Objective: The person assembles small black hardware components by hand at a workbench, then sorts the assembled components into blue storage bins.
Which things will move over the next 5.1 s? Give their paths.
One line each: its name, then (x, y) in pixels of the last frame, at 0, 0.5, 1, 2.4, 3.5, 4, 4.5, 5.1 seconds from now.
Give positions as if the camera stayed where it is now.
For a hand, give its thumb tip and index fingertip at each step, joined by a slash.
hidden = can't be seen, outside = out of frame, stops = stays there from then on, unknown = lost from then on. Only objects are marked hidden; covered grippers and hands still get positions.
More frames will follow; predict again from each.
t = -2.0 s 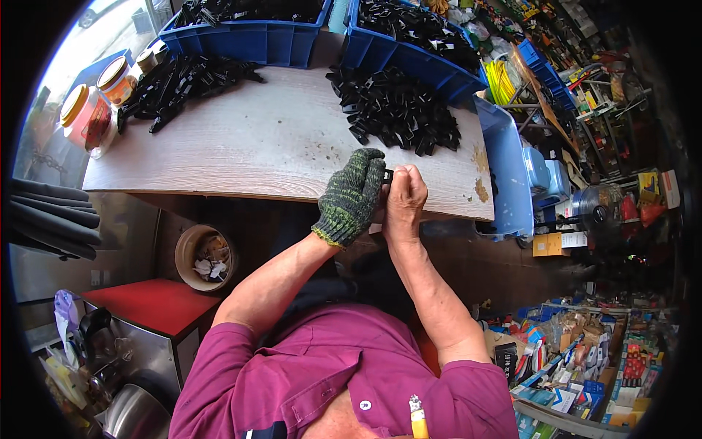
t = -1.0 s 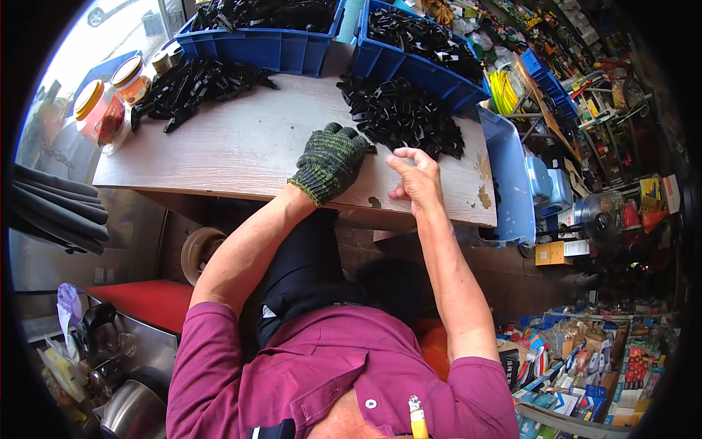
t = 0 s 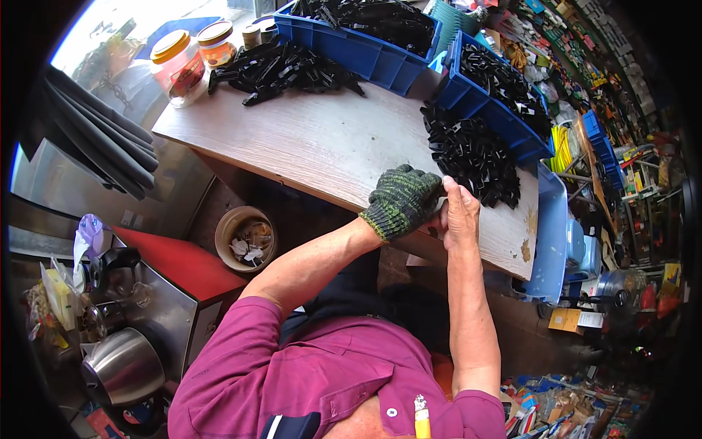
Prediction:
small black U-shaped clip: (442, 187) (441, 193) (445, 196) (450, 201) hidden hidden hidden hidden
long black plastic lever: hidden hidden (349, 106) (442, 204) hidden hidden hidden hidden
small black U-shaped clip: hidden hidden hidden hidden (467, 188) (456, 189) (443, 180) (447, 193)
long black plastic lever: hidden hidden hidden hidden hidden (352, 96) (352, 96) (365, 103)
left hand: (436, 201)/(432, 190) (319, 101)/(320, 81) (339, 110)/(346, 99) (436, 199)/(439, 187) (437, 209)/(438, 191) (446, 194)/(456, 175) (438, 175)/(437, 167) (361, 106)/(363, 98)
right hand: (446, 180)/(442, 195) (453, 183)/(446, 200) (456, 185)/(448, 202) (459, 198)/(451, 209) (454, 182)/(457, 184) (460, 190)/(455, 194) (450, 185)/(443, 189) (459, 185)/(449, 199)

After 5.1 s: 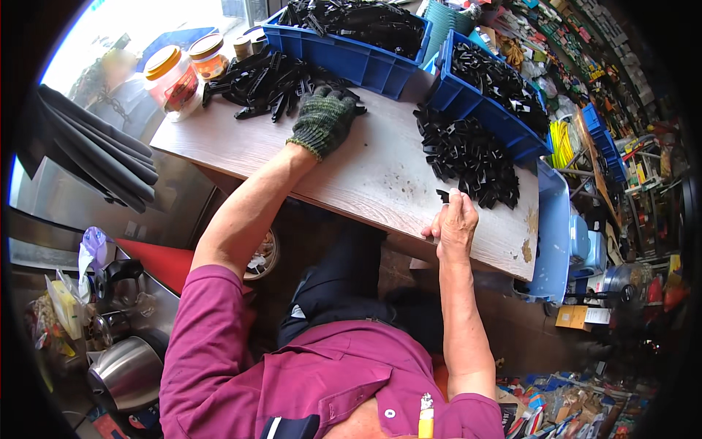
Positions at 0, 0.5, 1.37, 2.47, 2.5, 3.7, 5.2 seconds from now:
small black U-shaped clip: (443, 196) (456, 197) (452, 208) hidden hidden hidden hidden
long black plastic lever: (358, 109) (415, 170) (449, 213) hidden hidden hidden hidden
small black U-shaped clip: hidden hidden hidden (439, 169) (438, 170) (442, 183) (443, 192)
left hand: (354, 112)/(356, 104) (405, 175)/(406, 164) (446, 202)/(446, 188) (423, 190)/(422, 174) (425, 189)/(423, 172) (441, 186)/(441, 187) (375, 137)/(386, 119)
right hand: (455, 187)/(445, 202) (468, 190)/(453, 205) (464, 200)/(454, 214) (442, 174)/(442, 180) (444, 175)/(444, 181) (442, 181)/(437, 190) (450, 187)/(443, 194)

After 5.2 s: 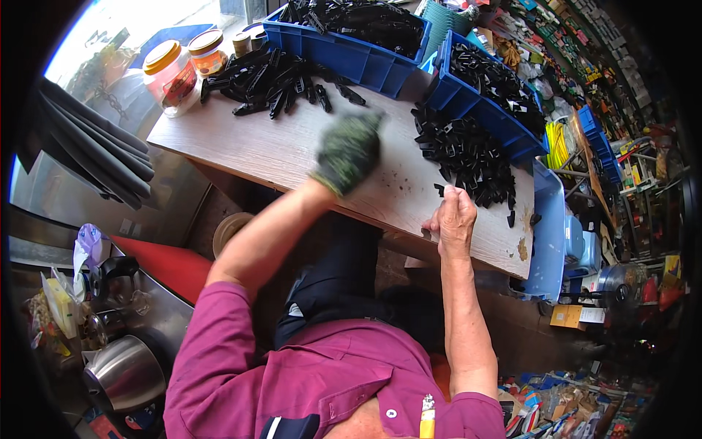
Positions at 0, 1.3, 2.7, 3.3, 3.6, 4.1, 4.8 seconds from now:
small black U-shaped clip: (440, 190) (453, 195) hidden hidden hidden hidden hidden
long black plastic lever: (324, 99) (432, 199) hidden hidden hidden hidden hidden
small black U-shaped clip: (511, 219) (511, 219) (511, 219) (514, 208) (467, 207) (445, 202) (451, 203)
long black plastic lever: (351, 95) (351, 95) (351, 95) (351, 95) (351, 95) (351, 95) (360, 119)
left hand: (373, 135)/(384, 117) (413, 198)/(415, 187) (445, 215)/(448, 200) (450, 214)/(456, 196) (442, 218)/(460, 200) (423, 199)/(432, 171) (357, 121)/(352, 116)
right hand: (446, 185)/(439, 192) (467, 190)/(450, 200) (534, 217)/(533, 221) (507, 212)/(509, 214) (460, 211)/(454, 212) (454, 198)/(442, 212) (457, 198)/(445, 211)

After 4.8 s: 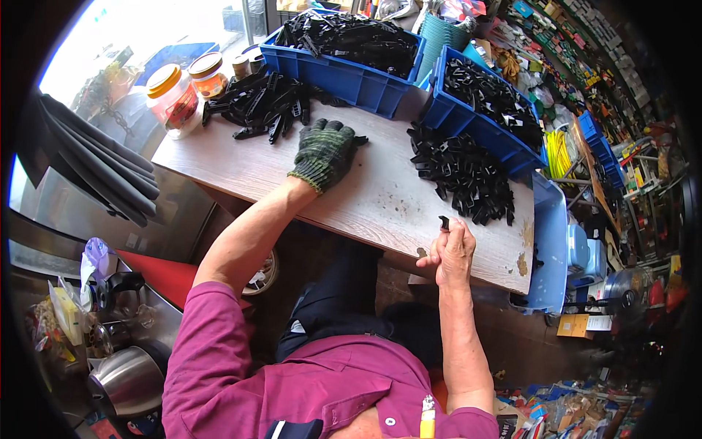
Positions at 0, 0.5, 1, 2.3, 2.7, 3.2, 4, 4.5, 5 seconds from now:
small black U-shaped clip: (444, 223) (454, 222) (452, 231) (454, 234) (449, 233) (529, 229) hidden hidden hidden
long black plastic lever: (358, 140) (433, 228) (446, 234) hidden (440, 230) (523, 220) hidden hidden hidden
small black U-shaped clip: hidden hidden hidden hidden hidden hidden (512, 210) (453, 222) (456, 232)
long black plastic lever: hidden hidden hidden hidden hidden (371, 143) (413, 179) (402, 183) (402, 183)
left hand: (355, 142)/(350, 137) (422, 221)/(423, 213) (441, 236)/(446, 214) (445, 239)/(448, 219) (349, 104)/(339, 100) (351, 150)/(358, 142) (381, 170)/(385, 156) (451, 237)/(452, 220) (397, 194)/(400, 176)
right hand: (454, 217)/(443, 229) (463, 220)/(450, 231) (461, 227)/(453, 239) (462, 229)/(456, 243) (462, 225)/(452, 237) (535, 228)/(523, 238) (511, 214)/(512, 223) (456, 222)/(453, 228) (464, 220)/(456, 238)

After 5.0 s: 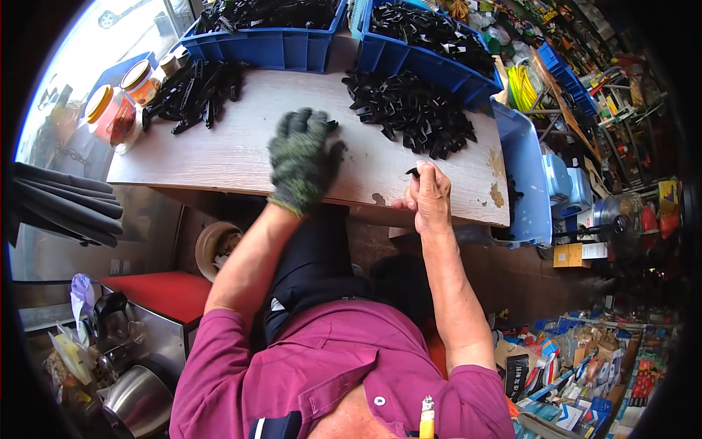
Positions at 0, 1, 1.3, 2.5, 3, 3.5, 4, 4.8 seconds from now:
long black plastic lever: (330, 126) (411, 178) (408, 176) (411, 181) hidden hidden hidden hidden
small black U-shaped clip: hidden hidden hidden hidden hidden (393, 137) (391, 151) (392, 153)
long black plastic lever: (184, 125) (184, 125) (184, 125) (184, 125) (184, 125) (184, 125) (184, 125) (208, 125)
left hand: (341, 146)/(339, 126) (405, 176)/(406, 164) (398, 171)/(399, 161) (392, 173)/(395, 159) (380, 168)/(382, 152) (379, 157)/(381, 147) (384, 148)/(384, 152) (193, 125)/(187, 115)
right hand: (419, 159)/(415, 179) (426, 168)/(419, 186) (430, 169)/(422, 186) (432, 172)/(426, 187) (446, 141)/(447, 144) (396, 140)/(395, 141) (395, 153)/(394, 154) (402, 140)/(392, 163)

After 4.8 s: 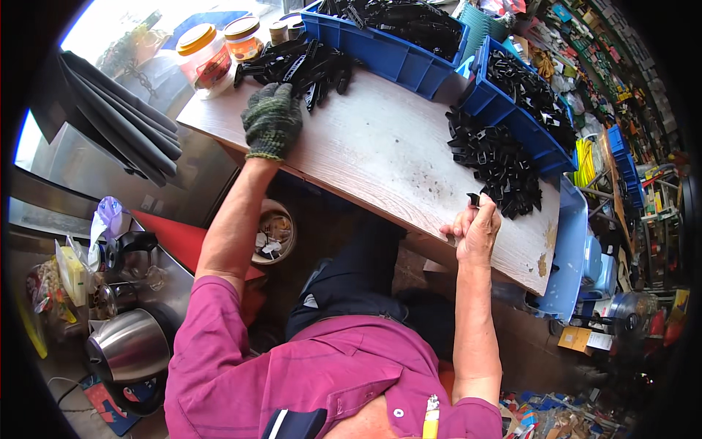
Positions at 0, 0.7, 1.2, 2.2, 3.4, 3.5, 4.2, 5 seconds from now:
small black U-shaped clip: (474, 200) (476, 201) (474, 202) (475, 216) hidden hidden hidden hidden
long black plastic lever: (313, 108) (337, 118) (384, 154) hidden hidden hidden hidden hidden
long black plastic lever: hidden (331, 97) (331, 97) (331, 97) (331, 97) (331, 97) (331, 97) (344, 114)
left hand: (291, 99)/(288, 87) (340, 143)/(342, 132) (373, 161)/(374, 151) (469, 211)/(469, 190) (465, 227)/(470, 207) (466, 226)/(470, 206) (485, 194)/(478, 192) (352, 117)/(343, 98)
right hand: (487, 191)/(471, 209) (488, 194)/(470, 206) (487, 197)/(470, 209) (483, 210)/(474, 219) (483, 192)/(492, 193) (484, 191)/(491, 194) (493, 195)/(489, 199) (485, 191)/(477, 206)

